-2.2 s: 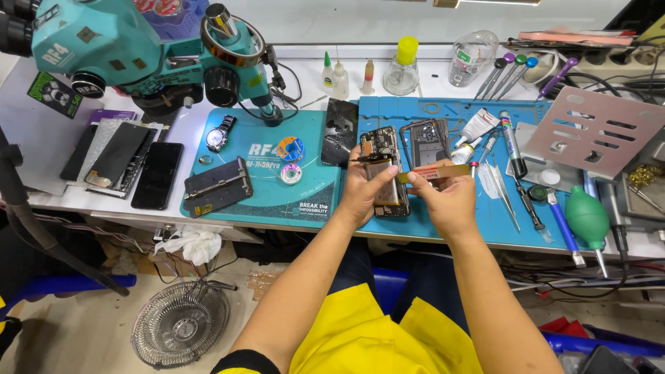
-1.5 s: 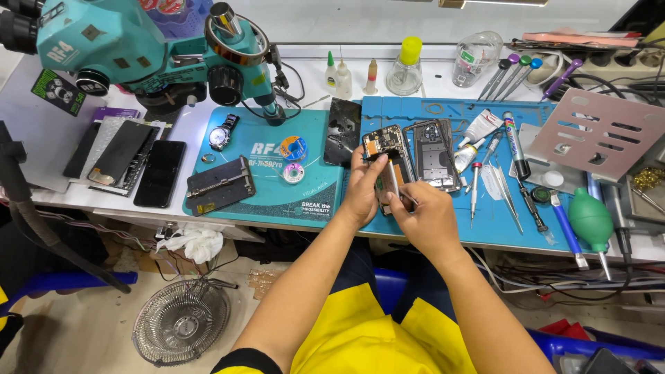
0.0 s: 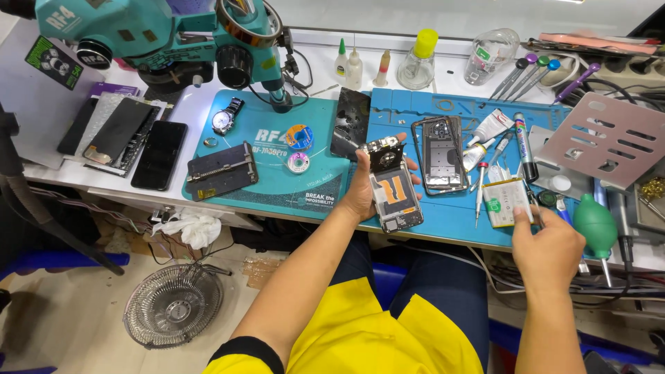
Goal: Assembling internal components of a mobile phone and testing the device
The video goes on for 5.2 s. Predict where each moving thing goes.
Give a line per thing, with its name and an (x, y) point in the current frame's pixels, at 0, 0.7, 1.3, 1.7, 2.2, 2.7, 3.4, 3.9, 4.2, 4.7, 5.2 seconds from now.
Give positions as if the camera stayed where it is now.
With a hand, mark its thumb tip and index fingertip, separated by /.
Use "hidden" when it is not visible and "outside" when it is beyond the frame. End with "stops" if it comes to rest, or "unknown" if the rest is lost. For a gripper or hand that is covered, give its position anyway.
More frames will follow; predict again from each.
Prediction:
opened smartphone: (392, 185) (397, 193) (394, 189) (395, 191) (406, 166) (404, 163) (406, 164) (398, 157) (398, 155) (399, 158) (403, 161)
silver phone battery with yellow edges: (507, 202) (508, 201) (508, 201) (508, 201) (508, 201) (508, 201) (508, 201) (508, 201) (507, 196) (512, 200) (534, 164)
flat metal pry tool: hidden (429, 210) (452, 197) (466, 190) (459, 185) (455, 181) (498, 154) (517, 172) (492, 177) stops
black motherboard cover plate: (386, 157) (398, 192) (470, 192) hidden hidden hidden hidden (469, 201) stops
left hand: (358, 153)/(405, 135) (361, 158)/(414, 138) (351, 145)/(416, 161) (356, 154)/(419, 165) (406, 164)/(406, 144) (402, 165)/(402, 140) (403, 169)/(406, 144) (393, 163)/(396, 136) (392, 161)/(395, 135) (393, 161)/(397, 137) (402, 164)/(407, 138)
right hand: (521, 210)/(527, 212) (414, 194)/(410, 198) (481, 195)/(496, 167) (430, 202)/(433, 192) (430, 183)/(429, 179) (431, 180)/(431, 176) (491, 128)/(463, 165) (511, 178)/(527, 145) (495, 212)/(517, 202) (488, 216)/(534, 185) (529, 179)/(536, 180)

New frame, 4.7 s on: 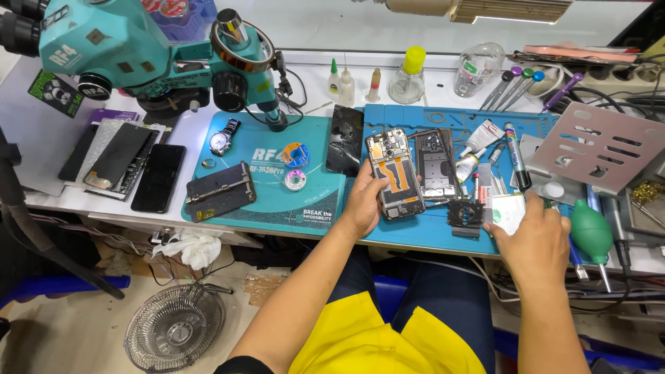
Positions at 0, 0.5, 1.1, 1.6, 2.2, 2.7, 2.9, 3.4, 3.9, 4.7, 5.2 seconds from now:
opened smartphone: (395, 173) (399, 177) (400, 173) (394, 178) (387, 175) (384, 173) (405, 168) (400, 161) (409, 172) (436, 181) (439, 189)
silver phone battery with yellow edges: (508, 212) (526, 177) (423, 189) (424, 176) (387, 184) (387, 178) (411, 174) (411, 164) (420, 175) (443, 187) (446, 195)
left hand: (390, 177)/(392, 153) (398, 179)/(402, 154) (416, 197)/(411, 197) (403, 176)/(370, 135) (389, 181)/(378, 147) (412, 171)/(380, 154) (434, 168)/(402, 146) (422, 168)/(396, 141) (445, 180)/(412, 147) (451, 185)/(438, 153) (453, 197)/(444, 164)
right hand: (487, 227)/(530, 195) (524, 190)/(530, 191) (446, 176)/(446, 171) (436, 189)/(448, 173) (400, 194)/(406, 187) (407, 193)/(407, 182) (433, 190)/(432, 178) (430, 201)/(426, 182) (432, 190)/(436, 184) (449, 177)/(453, 165) (446, 189)/(452, 179)

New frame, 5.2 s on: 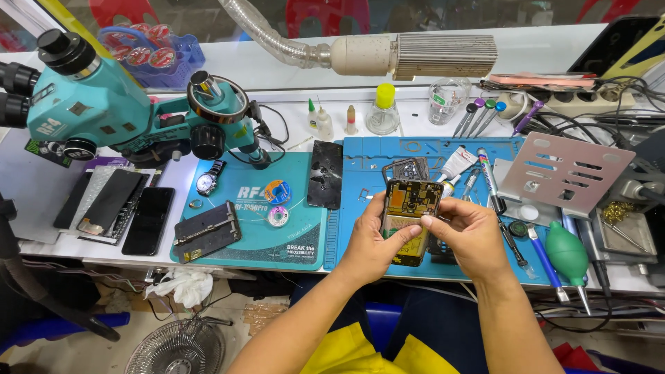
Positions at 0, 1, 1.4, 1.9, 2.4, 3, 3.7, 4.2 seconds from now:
opened smartphone: (409, 221) (391, 200) (374, 197) (376, 201) (372, 207) (367, 207) (368, 213) (379, 215)
silver phone battery with yellow edges: (405, 233) (392, 204) (373, 198) (376, 201) (372, 207) (366, 207) (367, 213) (378, 214)
grey charging cable: hidden hidden hidden (392, 298) (424, 272) (374, 331) stops
left hand: (421, 229)/(411, 197) (359, 181)/(405, 175) (338, 181)/(383, 180) (345, 184)/(386, 184) (345, 187)/(383, 187) (350, 187)/(373, 190) (354, 194)/(381, 193) (365, 197)/(390, 195)
right hand: (417, 220)/(422, 210) (459, 340)/(453, 335) (385, 295)/(377, 285) (411, 321)/(405, 312) (443, 299)/(427, 289) (487, 360)/(491, 367) (616, 329)/(610, 326) (595, 325)/(592, 335)

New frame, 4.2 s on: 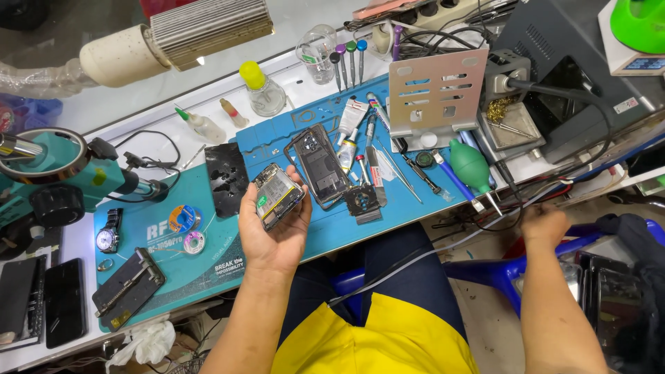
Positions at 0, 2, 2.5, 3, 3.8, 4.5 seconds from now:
opened smartphone: (276, 195) (362, 245) (350, 259) (271, 214) (233, 211) (235, 210)
silver phone battery with yellow edges: (275, 195) (362, 260) (348, 270) (275, 218) (240, 215) (242, 214)
white charging cable: hidden hidden hidden (369, 267) (295, 242) (298, 242)
left hand: (252, 185)/(283, 171) (350, 251)/(378, 233) (333, 252)/(364, 244) (266, 211)/(282, 191) (227, 205)/(252, 193) (237, 206)/(254, 192)
right hand: (532, 206)/(532, 215) (211, 316)/(231, 297) outside (350, 269)/(338, 253) (292, 246)/(279, 233) (297, 245)/(286, 244)

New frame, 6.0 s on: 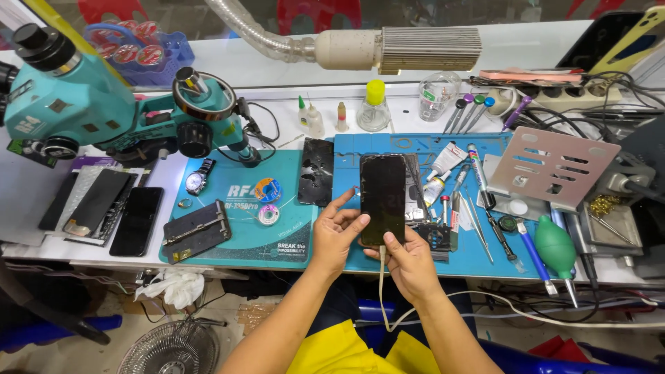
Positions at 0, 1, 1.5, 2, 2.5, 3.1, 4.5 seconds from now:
opened smartphone: (382, 201) (382, 203) (381, 203) (381, 203) (378, 200) (392, 183) (363, 188)
white charging cable: (382, 255) (386, 256) (383, 257) (384, 257) (386, 255) (408, 246) (383, 255)
left hand: (366, 218)/(350, 191) (369, 226)/(360, 207) (367, 228)/(358, 208) (367, 228)/(359, 208) (366, 222)/(358, 204) (379, 208)/(366, 188) (351, 197)/(368, 170)
right hand: (386, 230)/(381, 226) (386, 232)/(381, 228) (386, 235)/(380, 228) (386, 235)/(379, 229) (404, 224)/(377, 227) (446, 210)/(404, 213) (434, 230)/(422, 223)

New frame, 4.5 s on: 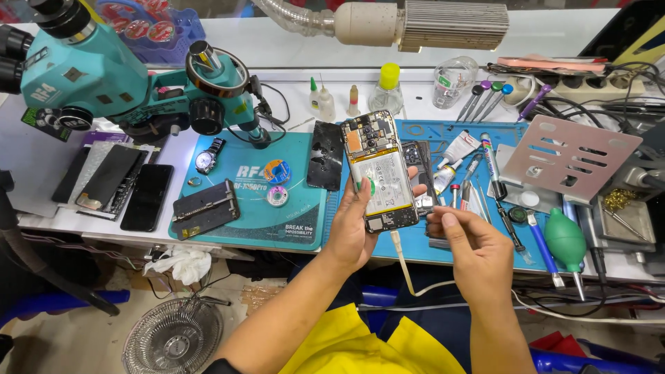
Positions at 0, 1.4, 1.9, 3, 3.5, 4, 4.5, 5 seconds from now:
opened smartphone: (379, 171) (410, 207) (410, 211) (368, 184) (434, 186) (433, 184) (421, 205) (412, 205)
silver phone battery with yellow edges: (381, 183) (408, 221) (408, 225) (374, 194) hidden hidden hidden hidden
white charging cable: (396, 239) (398, 268) (399, 272) (399, 241) (433, 248) (428, 248) (416, 269) (406, 266)
left hand: (367, 180)/(384, 154) (397, 214)/(409, 190) (396, 216)/(408, 193) (355, 195)/(367, 169) (405, 229)/(380, 173) (398, 210)/(384, 176) (405, 229)/(390, 250) (395, 225)/(380, 246)
right hand: (448, 217)/(436, 210) (417, 192)/(420, 188) (425, 197)/(420, 195) (396, 282)/(424, 225) (446, 224)/(452, 204) (445, 224)/(446, 207) (417, 226)/(430, 155) (520, 190)/(491, 202)

